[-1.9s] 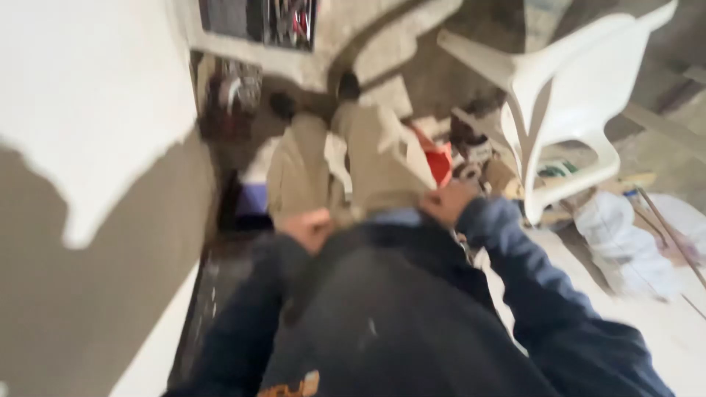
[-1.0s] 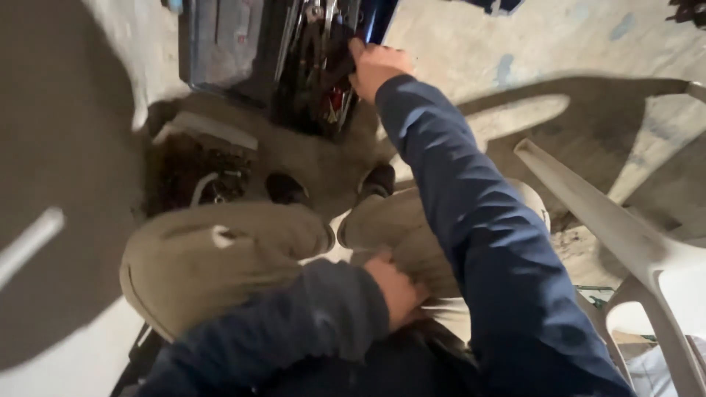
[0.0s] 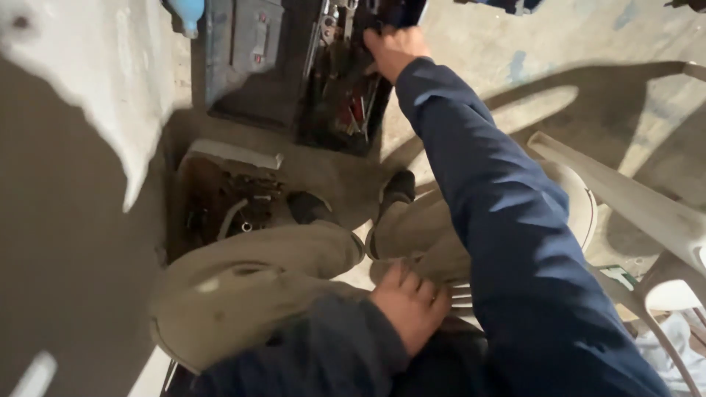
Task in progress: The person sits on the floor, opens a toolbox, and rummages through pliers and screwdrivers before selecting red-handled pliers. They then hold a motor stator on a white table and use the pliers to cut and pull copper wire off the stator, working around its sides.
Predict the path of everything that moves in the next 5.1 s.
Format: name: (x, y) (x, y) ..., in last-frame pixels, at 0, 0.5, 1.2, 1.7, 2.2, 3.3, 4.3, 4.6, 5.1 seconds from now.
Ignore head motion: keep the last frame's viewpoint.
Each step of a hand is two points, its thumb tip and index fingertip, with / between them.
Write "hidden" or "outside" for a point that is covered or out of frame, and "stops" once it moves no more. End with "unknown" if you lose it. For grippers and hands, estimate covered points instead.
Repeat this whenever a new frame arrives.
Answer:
green-handled pincers: hidden hidden hidden (321, 105) (321, 105) (321, 105) hidden hidden (327, 64)
left hand: (433, 314)/(444, 289) (433, 336)/(437, 318) (394, 293)/(403, 279) (404, 205)/(419, 181) (419, 254)/(417, 237) (388, 247)/(401, 228) (329, 79)/(304, 70) (341, 95)/(319, 71) (346, 75)/(313, 67)
right hand: (373, 51)/(376, 38) (311, 69)/(336, 28) (301, 106)/(309, 81) (358, 240)/(354, 199) (401, 321)/(391, 281) (495, 384)/(469, 382) (412, 350)/(402, 311) (411, 348)/(398, 306) (408, 342)/(393, 297)

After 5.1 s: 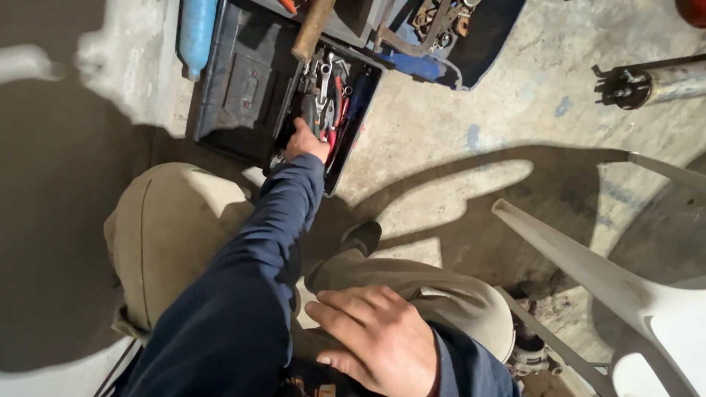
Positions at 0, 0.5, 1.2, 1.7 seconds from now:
green-handled pincers: (309, 116) (332, 109) hidden hidden
left hand: (331, 134)/(304, 125) (344, 141)/(330, 126) (360, 298)/(366, 276) (353, 307)/(363, 286)
right hand: (325, 362)/(315, 307) (317, 362)/(305, 306) (309, 324)/(300, 282) (303, 312)/(298, 256)

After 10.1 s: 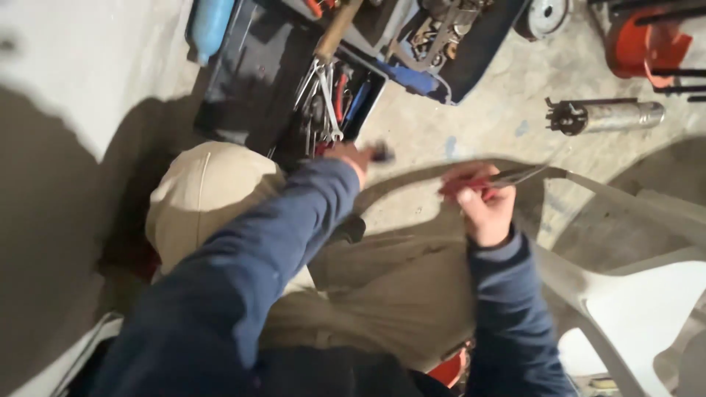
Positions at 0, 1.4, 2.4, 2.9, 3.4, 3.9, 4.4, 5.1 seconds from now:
red-handled needle-nose pliers: (493, 182) (439, 173) (433, 205) (416, 220) (420, 217) (421, 209) (415, 196) (382, 246)
green-handled pincers: (370, 154) (317, 120) stops
left hand: (359, 147)/(364, 137) (434, 176)/(437, 184) (430, 207)/(432, 221) (405, 227)/(420, 222) (416, 230)/(427, 227) (408, 211)/(402, 233) (411, 200)/(393, 227) (400, 211)/(451, 229)
right hand: (451, 196)/(456, 191) (450, 187)/(443, 159) (450, 220)/(439, 196) (437, 240)/(400, 224) (431, 237)/(399, 221) (432, 224)/(421, 208) (428, 228)/(433, 222) (379, 266)/(424, 255)

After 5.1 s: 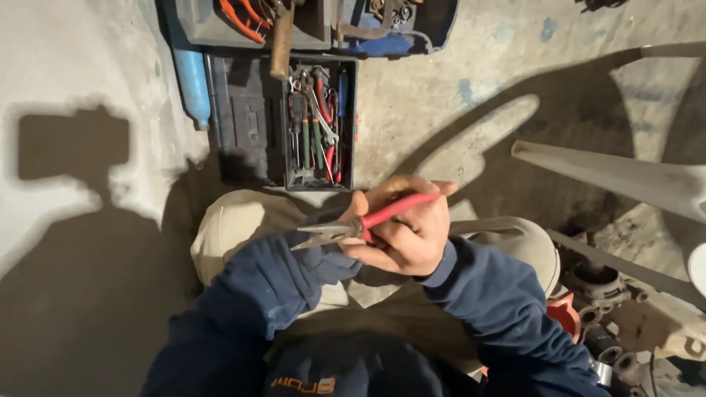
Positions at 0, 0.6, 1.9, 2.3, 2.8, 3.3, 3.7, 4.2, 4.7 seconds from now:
red-handled needle-nose pliers: (362, 226) (402, 202) (515, 149) (506, 163) (477, 179) (477, 193) (498, 199) (454, 190) outside
left hand: (351, 189)/(424, 184) (396, 183)/(407, 136) (453, 215)/(448, 227) (443, 277)/(437, 259) (428, 226)/(440, 204) (426, 226)/(437, 216) (450, 227)/(452, 219) (434, 221)/(437, 213) outside
right hand: (345, 247)/(378, 223) (367, 214)/(397, 156) (466, 178)/(467, 145) (455, 199)/(448, 148) (454, 224)/(440, 169) (451, 246)/(420, 192) (464, 244)/(448, 199) (456, 234)/(417, 192) outside

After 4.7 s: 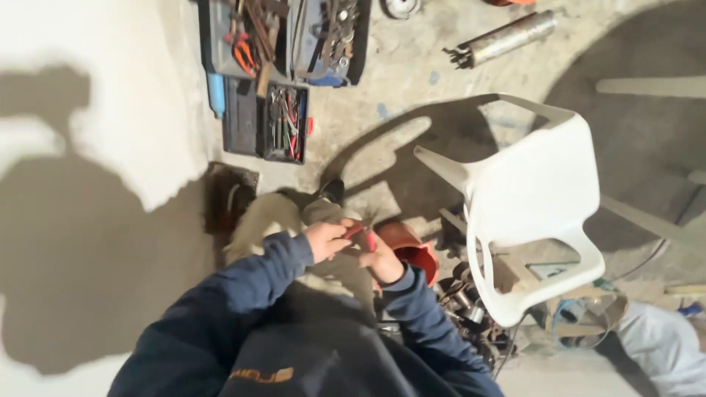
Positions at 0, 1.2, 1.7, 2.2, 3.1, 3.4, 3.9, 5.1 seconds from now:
red-handled needle-nose pliers: (365, 229) outside outside outside outside outside outside outside
left hand: (348, 243)/(347, 245) outside outside outside outside outside outside outside
right hand: (358, 261)/(344, 226) outside outside outside outside outside outside outside

